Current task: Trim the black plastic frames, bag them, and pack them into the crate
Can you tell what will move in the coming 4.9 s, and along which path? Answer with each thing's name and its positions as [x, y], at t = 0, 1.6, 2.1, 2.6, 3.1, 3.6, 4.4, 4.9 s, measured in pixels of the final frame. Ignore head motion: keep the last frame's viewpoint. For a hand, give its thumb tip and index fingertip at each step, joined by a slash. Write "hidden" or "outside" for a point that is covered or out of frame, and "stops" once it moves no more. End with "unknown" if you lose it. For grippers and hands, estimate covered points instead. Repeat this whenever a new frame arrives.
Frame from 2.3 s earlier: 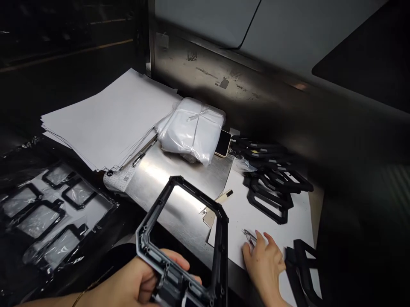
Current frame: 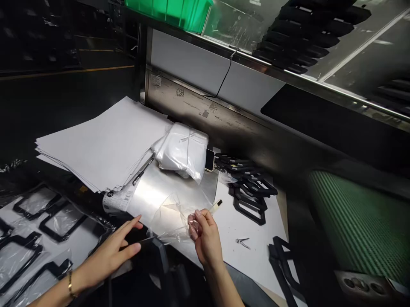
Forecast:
black plastic frame: [160, 271] hidden outside outside [39, 249] [57, 247] [49, 246] [57, 246]
clear plastic bag: [174, 222] hidden outside outside [39, 248] [57, 246] [48, 245] [57, 245]
bagged black frame: [42, 286] [42, 286] [42, 286] [42, 286] [42, 286] [42, 286] [47, 300] [52, 304]
right hand: [196, 210]/[199, 222] outside unknown

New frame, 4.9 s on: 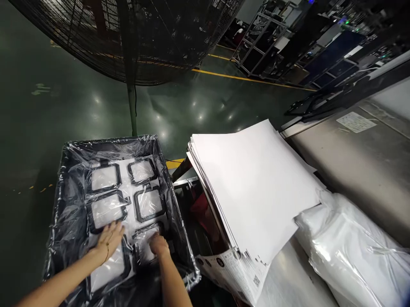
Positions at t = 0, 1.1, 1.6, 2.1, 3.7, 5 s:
black plastic frame: [148, 246] [142, 232] [142, 232] [142, 232] [154, 232] [151, 245]
clear plastic bag: [148, 245] [142, 232] [142, 232] [142, 232] [154, 231] [151, 244]
right hand: [150, 239]/[153, 236] [132, 210]/[136, 207] [133, 208]/[136, 206] [134, 211]/[136, 207] [154, 256]/[152, 249] [150, 258]/[152, 252]

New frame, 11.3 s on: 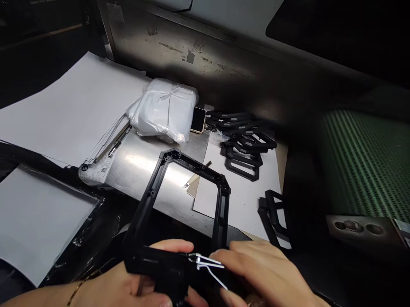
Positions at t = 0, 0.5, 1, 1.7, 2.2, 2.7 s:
metal nail clipper: [208, 265] [201, 279] [248, 258] [241, 237] [217, 257] [183, 285]
black plastic frame: [181, 222] [185, 228] [183, 224] [192, 257] [192, 260] [194, 259]
left hand: [175, 299]/[191, 243] outside/[194, 256] outside/[192, 262] outside/[187, 261] outside/[196, 268] outside/[198, 269]
right hand: [203, 283]/[209, 263] [214, 288]/[204, 278] [280, 257]/[252, 252] [238, 253]/[228, 237] unknown

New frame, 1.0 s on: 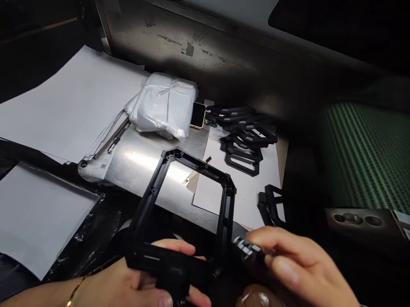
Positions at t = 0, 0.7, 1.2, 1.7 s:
metal nail clipper: [249, 249] [241, 229] [217, 249] [183, 275]
black plastic frame: [183, 217] [192, 249] [192, 252] [195, 252]
left hand: [174, 297]/[193, 254] [171, 298]/[187, 253] outside/[196, 260] outside/[199, 261]
right hand: [281, 248]/[252, 243] [239, 245]/[229, 230] unknown

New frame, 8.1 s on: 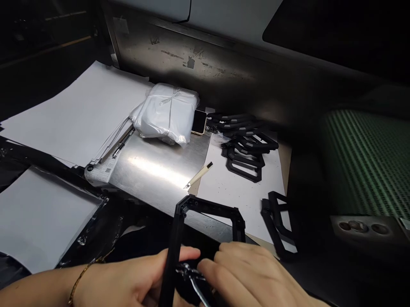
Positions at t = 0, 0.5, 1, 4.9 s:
black plastic frame: [204, 256] [203, 255] [199, 248] hidden
left hand: outside/[201, 257] outside/[207, 270] [174, 299]/[190, 245] unknown

